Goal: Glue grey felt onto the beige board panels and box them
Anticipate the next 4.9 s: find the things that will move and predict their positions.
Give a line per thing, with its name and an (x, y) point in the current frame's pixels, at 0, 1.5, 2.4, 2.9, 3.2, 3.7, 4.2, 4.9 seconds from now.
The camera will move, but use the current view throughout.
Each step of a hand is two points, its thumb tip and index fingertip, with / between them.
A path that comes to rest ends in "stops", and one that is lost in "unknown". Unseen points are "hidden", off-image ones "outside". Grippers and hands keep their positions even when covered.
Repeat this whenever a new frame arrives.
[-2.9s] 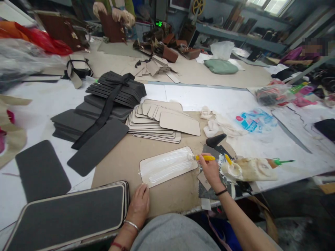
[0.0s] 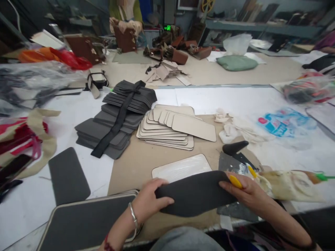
yellow-handled glue brush: hidden (207, 163) (208, 162) (214, 161) (217, 161) (179, 184) (134, 210) (135, 211)
beige board panel: (181, 169) (184, 174) (181, 177) (182, 176) (185, 176) (125, 202) (75, 239) (82, 233)
grey felt sheet: (195, 193) (184, 175) (180, 178) (180, 178) (183, 177) (134, 194) (100, 222) (103, 220)
left hand: (173, 201)/(168, 184) (157, 174)/(155, 180) (156, 179)/(153, 181) (156, 178)/(152, 181) (158, 174)/(153, 179) (74, 202)/(62, 207) (28, 234)/(13, 242) (44, 224)/(32, 231)

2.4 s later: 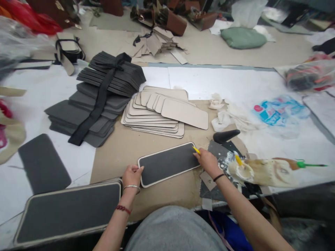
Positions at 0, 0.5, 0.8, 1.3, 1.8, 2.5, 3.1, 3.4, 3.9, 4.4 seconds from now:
yellow-handled glue brush: (197, 151) (203, 149) (206, 150) (162, 175) (114, 200) (117, 199) (118, 198) (121, 195) stops
beige board panel: (169, 165) (169, 164) (172, 164) (100, 195) (48, 230) (59, 222) (67, 217) (73, 212) (72, 211) (72, 214)
grey felt sheet: (169, 165) (169, 164) (172, 164) (99, 195) (50, 229) (60, 221) (66, 218) (72, 213) (71, 211) (73, 214)
left hand: (143, 167)/(139, 169) (143, 166)/(138, 169) (144, 163)/(139, 167) (35, 198)/(22, 203) outside (15, 215)/(3, 222) (64, 205)/(62, 188) (91, 201)/(88, 181) (93, 200)/(89, 180) (65, 208)/(54, 194)
right hand: (196, 154)/(199, 154) (197, 153)/(201, 157) (200, 154)/(206, 158) (145, 180)/(158, 179) (98, 213)/(117, 208) (104, 210)/(119, 209) (108, 207)/(119, 208) (110, 205)/(121, 206) stops

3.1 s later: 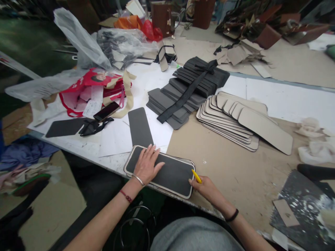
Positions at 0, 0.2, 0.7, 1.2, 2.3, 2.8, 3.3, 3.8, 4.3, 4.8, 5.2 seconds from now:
left hand: (161, 162)/(159, 149) (173, 169)/(172, 153) (173, 169)/(171, 152) (154, 165)/(150, 151) (129, 166)/(123, 169) stops

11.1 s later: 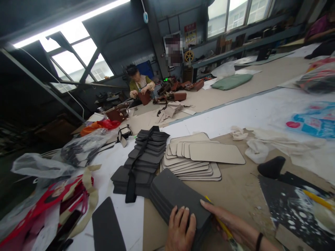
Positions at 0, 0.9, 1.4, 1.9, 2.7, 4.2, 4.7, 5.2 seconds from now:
yellow-handled glue brush: (222, 224) (223, 205) (209, 178) (212, 162) (214, 165) (334, 209) outside (291, 236)
stack of grey felt sheets: (181, 206) (199, 211) (120, 193) (123, 204) (124, 202) stops
beige board panel: (217, 153) (217, 153) (217, 153) (217, 153) (218, 158) hidden (230, 237) (227, 237)
left hand: (187, 228)/(198, 218) (190, 213)/(185, 213) (128, 196)/(123, 200) (128, 200)/(125, 202) (184, 206)/(179, 206) unknown
right hand: (203, 198)/(209, 219) (212, 214)/(218, 220) (202, 181)/(205, 183) (207, 165)/(210, 161) (214, 165)/(214, 167) outside outside unknown

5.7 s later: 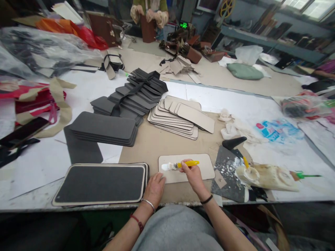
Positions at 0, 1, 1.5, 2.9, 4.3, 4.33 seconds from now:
yellow-handled glue brush: (184, 165) (185, 166) (224, 166) (193, 157) (223, 175) (226, 175)
left hand: (162, 183)/(167, 180) (163, 182)/(164, 180) (163, 183)/(165, 180) (161, 183)/(166, 179) (162, 184)/(163, 187) (162, 184)/(163, 186)
right hand: (183, 162)/(183, 163) (183, 164)/(181, 165) (220, 163)/(219, 164) (190, 155)/(190, 157) (222, 172)/(221, 173) (223, 171)/(222, 173)

